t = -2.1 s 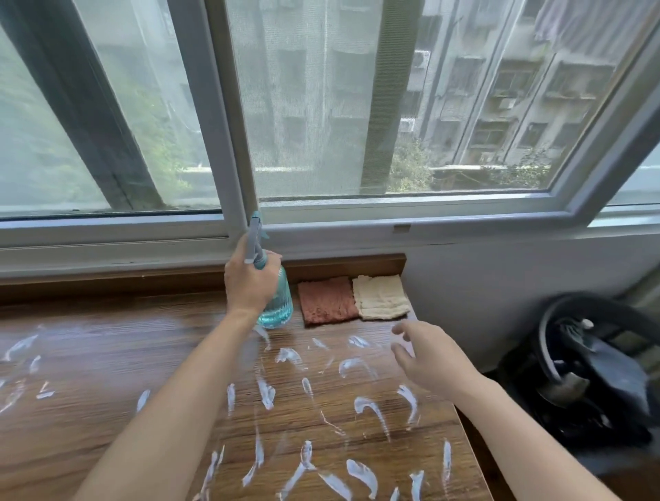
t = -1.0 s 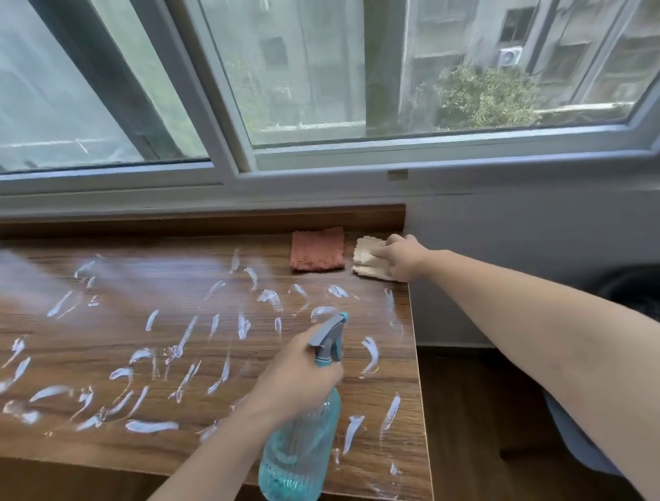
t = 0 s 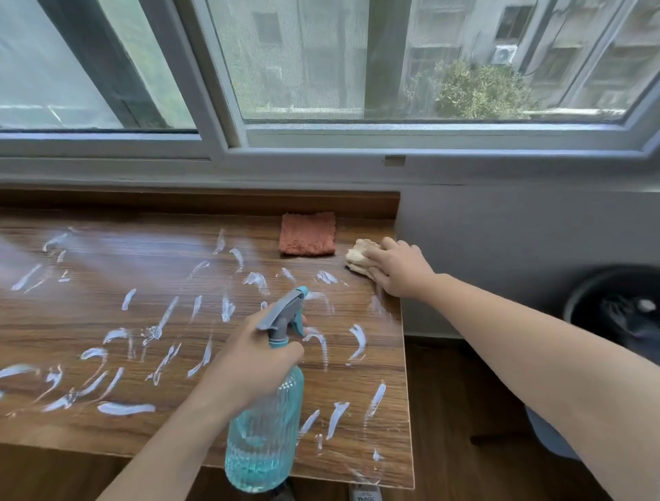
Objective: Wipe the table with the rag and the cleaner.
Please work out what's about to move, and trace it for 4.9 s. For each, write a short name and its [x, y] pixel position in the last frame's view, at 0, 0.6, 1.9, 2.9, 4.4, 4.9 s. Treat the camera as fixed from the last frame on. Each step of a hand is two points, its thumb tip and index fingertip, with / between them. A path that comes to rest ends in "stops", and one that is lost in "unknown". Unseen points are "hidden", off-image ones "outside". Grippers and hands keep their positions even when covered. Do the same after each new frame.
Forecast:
teal spray bottle: [268, 408] [269, 387] [262, 493] [247, 459] outside outside
cream rag: [365, 257] [362, 273] [364, 297] [360, 308] [344, 438] [335, 426]
left hand: [289, 346]/[300, 330] [287, 329]/[299, 311] [300, 420]/[301, 418] [257, 403]/[260, 367] [264, 440]/[275, 405] [255, 498]/[269, 463]
right hand: [369, 268]/[367, 259] [373, 287]/[362, 271] [374, 313]/[362, 289] [367, 323]/[356, 299] [358, 458]/[344, 408] [356, 443]/[334, 401]

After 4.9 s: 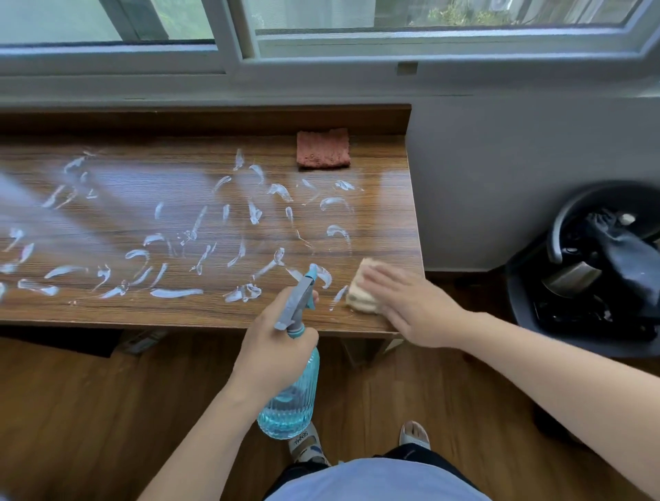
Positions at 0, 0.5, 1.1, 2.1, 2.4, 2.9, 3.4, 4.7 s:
teal spray bottle: [292, 377] [298, 403] [295, 405] [232, 344] [245, 350] [287, 323] [268, 280] [252, 255]
cream rag: [365, 286] [371, 266] [374, 250] [342, 239] [345, 271] [364, 231] [365, 243] [328, 195]
left hand: [307, 329]/[317, 301] [316, 347]/[321, 331] [309, 349]/[313, 334] [251, 299]/[261, 279] [264, 301]/[275, 284] [302, 270]/[294, 268] [286, 237]/[288, 227] [269, 217]/[281, 203]
right hand: [382, 302]/[362, 272] [385, 286]/[371, 259] [379, 265]/[376, 236] [348, 252]/[348, 224] [359, 289]/[340, 264] [371, 250]/[367, 220] [372, 265]/[363, 238] [336, 214]/[324, 196]

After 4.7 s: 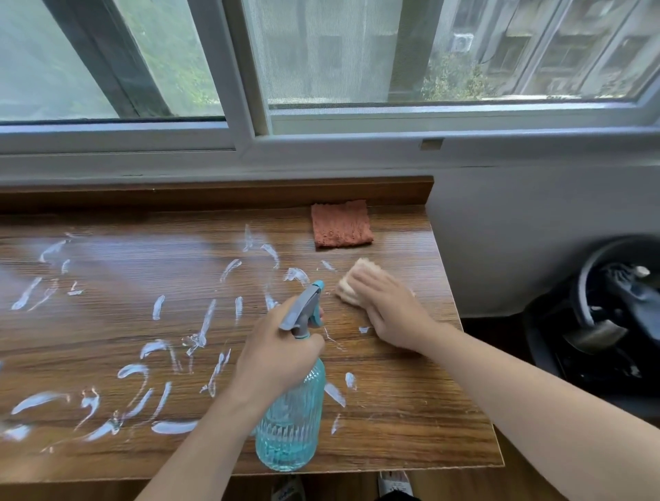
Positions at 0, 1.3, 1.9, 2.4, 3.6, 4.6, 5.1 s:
teal spray bottle: [292, 395] [288, 408] [290, 405] [299, 406] [265, 438] [274, 373] [220, 410]
cream rag: [357, 283] [361, 299] [380, 280] [378, 271] [335, 267] [366, 303] [318, 267]
left hand: [308, 339]/[321, 320] [306, 351]/[319, 332] [306, 347]/[321, 325] [312, 345]/[316, 329] [285, 372]/[292, 354] [298, 323]/[290, 313] [240, 346]/[239, 334]
right hand: [368, 304]/[353, 283] [368, 324]/[374, 320] [398, 296]/[381, 273] [402, 297]/[372, 262] [349, 283]/[335, 254] [382, 319]/[365, 290] [337, 281]/[317, 257]

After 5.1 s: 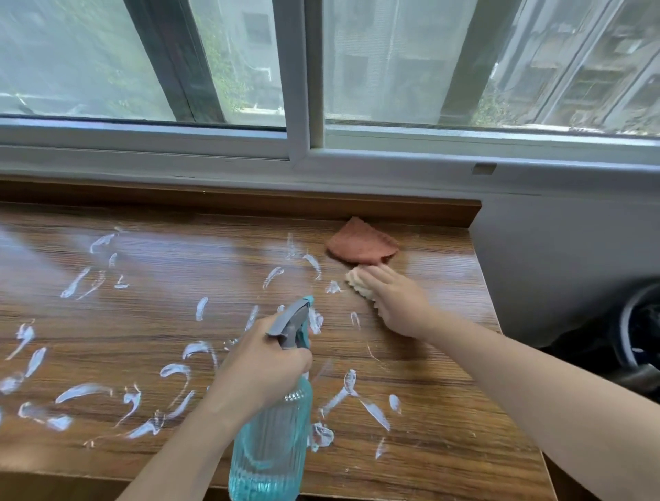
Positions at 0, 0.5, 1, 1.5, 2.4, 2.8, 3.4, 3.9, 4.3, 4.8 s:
teal spray bottle: [273, 421] [256, 420] [279, 413] [289, 433] [270, 446] [270, 449] outside outside outside outside
cream rag: [361, 282] [376, 297] [350, 307] [360, 303] [375, 336] [392, 388] [395, 410] [391, 405] [414, 393] [371, 385]
left hand: [295, 357]/[292, 344] [277, 354]/[282, 340] [297, 352]/[294, 342] [311, 372]/[312, 354] [299, 382]/[304, 364] [304, 391]/[318, 376] [323, 459]/[345, 440] outside/[344, 489] [313, 487]/[315, 482] [261, 456]/[280, 429]
right hand: [379, 298]/[361, 271] [388, 319]/[372, 292] [373, 320]/[345, 291] [380, 318]/[357, 287] [392, 348]/[375, 318] [410, 417]/[396, 370] [416, 439]/[394, 393] [412, 429]/[392, 388] [422, 422]/[422, 377] [383, 409]/[378, 361]

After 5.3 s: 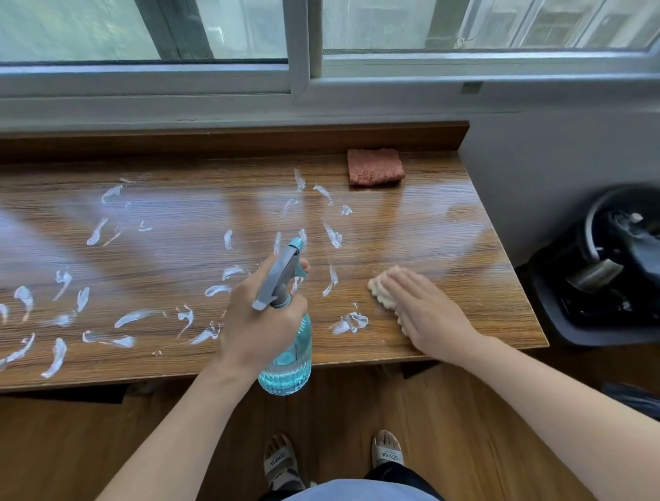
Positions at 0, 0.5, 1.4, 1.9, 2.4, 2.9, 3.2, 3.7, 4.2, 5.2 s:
teal spray bottle: [287, 336] [293, 336] [295, 331] [291, 330] [294, 334] [295, 336] [295, 333] [292, 312] stops
cream rag: [384, 290] [408, 293] [358, 311] [358, 296] [367, 288] [365, 283] [333, 324] [360, 270] [365, 212] [338, 251]
left hand: [292, 296]/[304, 263] [304, 293]/[317, 270] [305, 286]/[316, 266] [300, 280]/[309, 261] [302, 285]/[305, 276] [302, 285]/[308, 269] [300, 279]/[302, 263] [306, 262]/[309, 253] [315, 260]/[323, 255] [301, 262]/[304, 251]
right hand: [399, 308]/[386, 274] [423, 315]/[413, 278] [377, 328]/[361, 291] [377, 314]/[359, 279] [383, 304]/[368, 270] [377, 297]/[367, 264] [348, 342]/[326, 308] [370, 280]/[372, 246] [373, 219]/[370, 196] [355, 263]/[335, 235]

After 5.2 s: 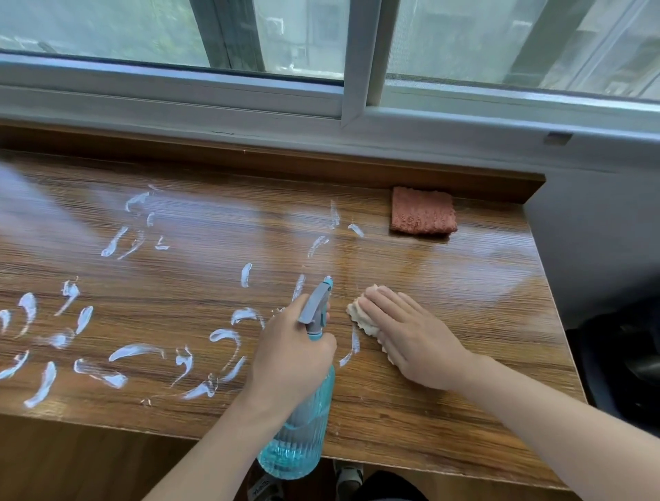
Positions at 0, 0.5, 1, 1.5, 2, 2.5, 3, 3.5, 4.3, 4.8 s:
teal spray bottle: [303, 403] [300, 406] [296, 404] [301, 410] [301, 411] [303, 409] [309, 394] [310, 389] [315, 355] [314, 350]
cream rag: [365, 315] [347, 303] [354, 266] [364, 272] [372, 272] [365, 260] [351, 211] [357, 262] [347, 219] [333, 222]
left hand: [320, 334]/[326, 322] [319, 333]/[326, 322] [310, 332]/[315, 320] [316, 338]/[323, 325] [316, 337]/[325, 324] [315, 336]/[324, 323] [315, 339]/[327, 319] [316, 336]/[325, 322] [315, 335]/[328, 309] [312, 332]/[323, 306]
right hand: [383, 333]/[365, 296] [366, 323]/[349, 288] [367, 277]/[359, 248] [379, 289]/[361, 263] [373, 276]/[369, 261] [368, 265]/[369, 260] [363, 216]/[360, 211] [373, 270]/[355, 264] [364, 225]/[360, 232] [349, 226]/[336, 230]

